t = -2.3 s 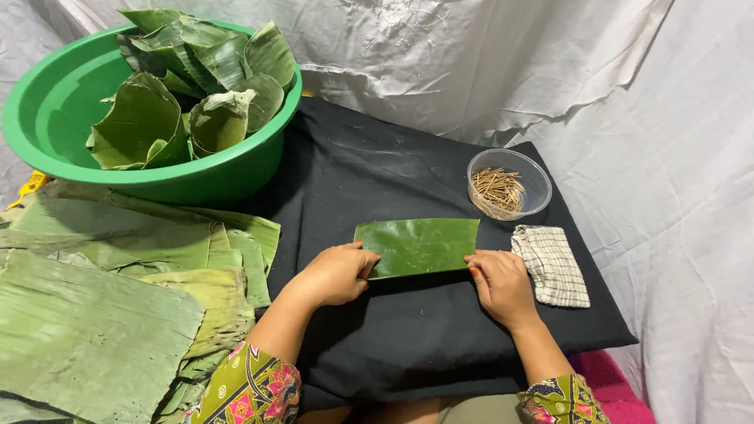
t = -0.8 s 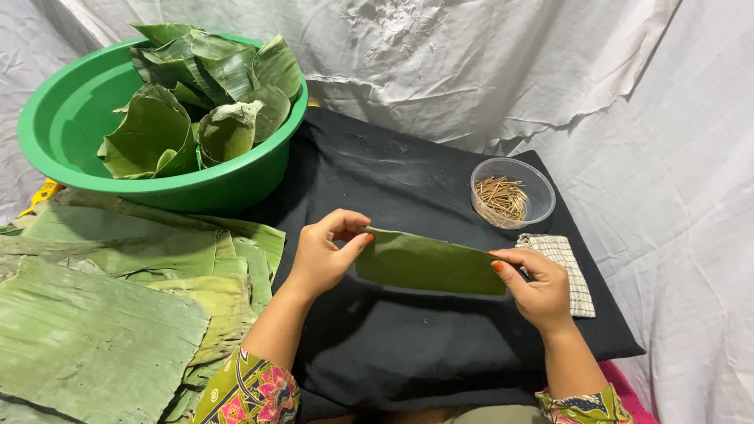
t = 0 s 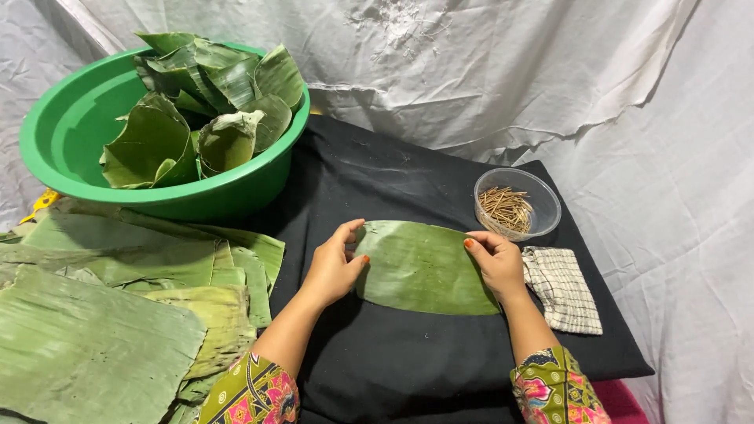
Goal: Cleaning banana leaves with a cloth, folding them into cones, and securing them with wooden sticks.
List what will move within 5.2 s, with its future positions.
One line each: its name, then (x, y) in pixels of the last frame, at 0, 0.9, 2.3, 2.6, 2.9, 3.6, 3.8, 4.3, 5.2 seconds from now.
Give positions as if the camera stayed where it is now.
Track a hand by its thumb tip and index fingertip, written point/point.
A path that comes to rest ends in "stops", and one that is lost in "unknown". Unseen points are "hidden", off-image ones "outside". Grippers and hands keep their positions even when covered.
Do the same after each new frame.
banana leaf piece: (424, 267) (414, 270) (411, 270) (412, 272) (411, 271) (410, 272) (411, 270) (411, 273) (411, 280)
left hand: (364, 261)/(361, 224) (352, 260)/(341, 231) (355, 254)/(342, 226) (371, 269)/(352, 240) (367, 266)/(342, 229) (367, 261)/(366, 250) (375, 268)/(366, 234) (371, 263)/(367, 234) (379, 272)/(386, 238)
right hand: (466, 241)/(465, 238) (461, 259)/(458, 247) (464, 271)/(459, 265) (465, 269)/(459, 265) (460, 271)/(455, 265) (454, 275)/(446, 259) (454, 272)/(446, 256) (449, 271)/(443, 254) (446, 277)/(442, 265)

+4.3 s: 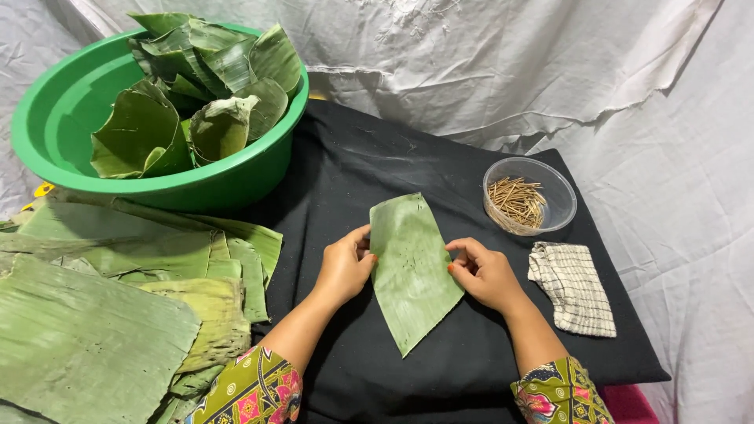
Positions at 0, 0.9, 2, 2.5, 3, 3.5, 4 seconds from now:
banana leaf piece: (413, 270) (414, 277) (431, 285) (433, 279) (438, 273) (438, 255) (426, 256)
left hand: (372, 259)/(368, 228) (379, 268)/(388, 233) (405, 304)/(422, 266) (388, 367)/(424, 289) (411, 342)/(428, 302) (408, 273)/(403, 282) (391, 256)/(386, 271)

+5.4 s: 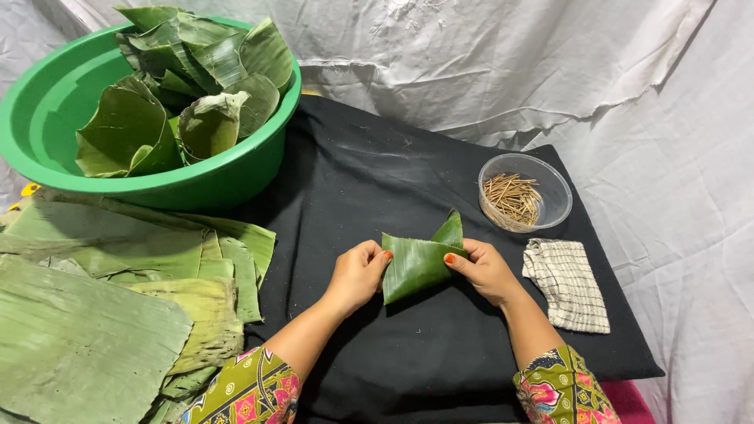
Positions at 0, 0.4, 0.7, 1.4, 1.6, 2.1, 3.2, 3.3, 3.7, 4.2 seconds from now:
banana leaf piece: (422, 261) (429, 263) (435, 256) (434, 264) (435, 263) (438, 258) (437, 244) (436, 243) (433, 240) (423, 245)
left hand: (389, 258)/(388, 271) (397, 268)/(403, 272) (420, 294)/(412, 288) (414, 260)/(418, 282) (408, 262)/(416, 282) (402, 263)/(415, 288) (400, 261)/(415, 259) (402, 260)/(417, 257) (397, 260)/(409, 246) (410, 270)/(411, 270)
right hand: (444, 255)/(437, 252) (446, 254)/(438, 248) (448, 259)/(439, 253) (444, 269)/(438, 264) (444, 270)/(439, 262) (451, 274)/(443, 266) (441, 271)/(446, 240) (443, 269)/(448, 238) (444, 261)/(457, 220) (445, 252)/(459, 215)

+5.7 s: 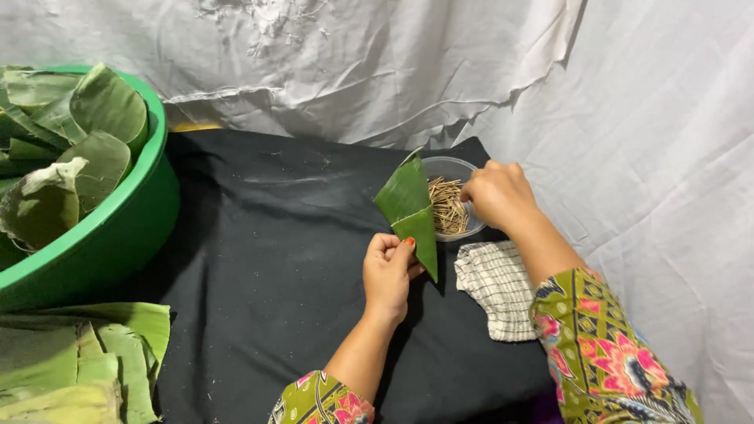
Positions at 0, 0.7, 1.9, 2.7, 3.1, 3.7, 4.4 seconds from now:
left hand: (410, 239)/(405, 245) (398, 240)/(393, 244) (394, 240)/(389, 243) (402, 244)/(400, 247) (396, 240)/(393, 242) (389, 235)/(393, 232) (383, 233)/(390, 233)
right hand: (476, 202)/(469, 201) (469, 212)/(463, 212) (416, 230)/(407, 229) (415, 230)/(411, 231) (417, 227)/(410, 227) (412, 232)/(405, 230) (413, 233)/(408, 233)

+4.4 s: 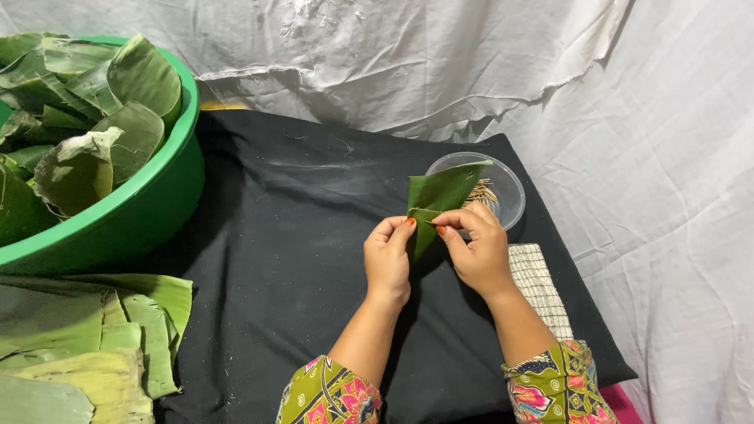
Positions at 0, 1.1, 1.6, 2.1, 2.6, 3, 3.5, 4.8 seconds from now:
banana leaf piece: (435, 204) (433, 207) (433, 206) (430, 205) (465, 209) (490, 206) (462, 229) (407, 210)
left hand: (408, 223)/(415, 223) (417, 226)/(419, 227) (419, 221)/(419, 222) (444, 232)/(430, 213) (462, 257)/(441, 220) (453, 247)/(455, 242) (424, 219)/(440, 244) (354, 228)/(356, 237)
right hand: (439, 225)/(434, 224) (439, 222)/(436, 224) (434, 224)/(432, 223) (446, 224)/(449, 220) (441, 244)/(489, 175) (475, 245)/(507, 191) (443, 297)/(458, 227) (431, 227)/(405, 181)

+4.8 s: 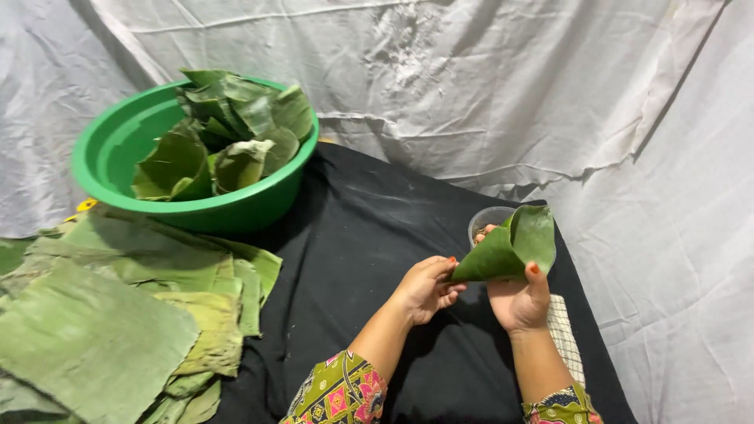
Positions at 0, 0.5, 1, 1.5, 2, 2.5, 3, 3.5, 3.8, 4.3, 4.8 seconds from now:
banana leaf piece: (511, 249) (396, 227) (315, 197) (270, 158) (244, 141) (229, 164) (241, 194) (238, 183) (218, 182) stops
green plastic basin: (196, 155) (196, 155) (196, 155) (196, 155) (196, 155) (196, 155) (196, 155) (196, 155) (323, 178) (315, 178) (309, 178)
left hand: (453, 259)/(453, 267) (356, 234)/(356, 237) (288, 213)/(292, 213) (251, 179)/(256, 175) (217, 151)/(227, 152) (227, 165)/(234, 164) (237, 186)/(250, 182) (224, 175)/(243, 169) (190, 166)/(169, 142) (195, 180)/(182, 171) (192, 191)/(166, 185)
right hand: (533, 264)/(510, 226) (449, 212)/(408, 194) (363, 177)/(331, 172) (319, 138)/(287, 135) (287, 121)/(267, 112) (236, 165)/(246, 138) (260, 194)/(253, 151) (269, 202)/(266, 165) (298, 198)/(312, 159) (323, 194)/(360, 184) (352, 184)/(366, 175)

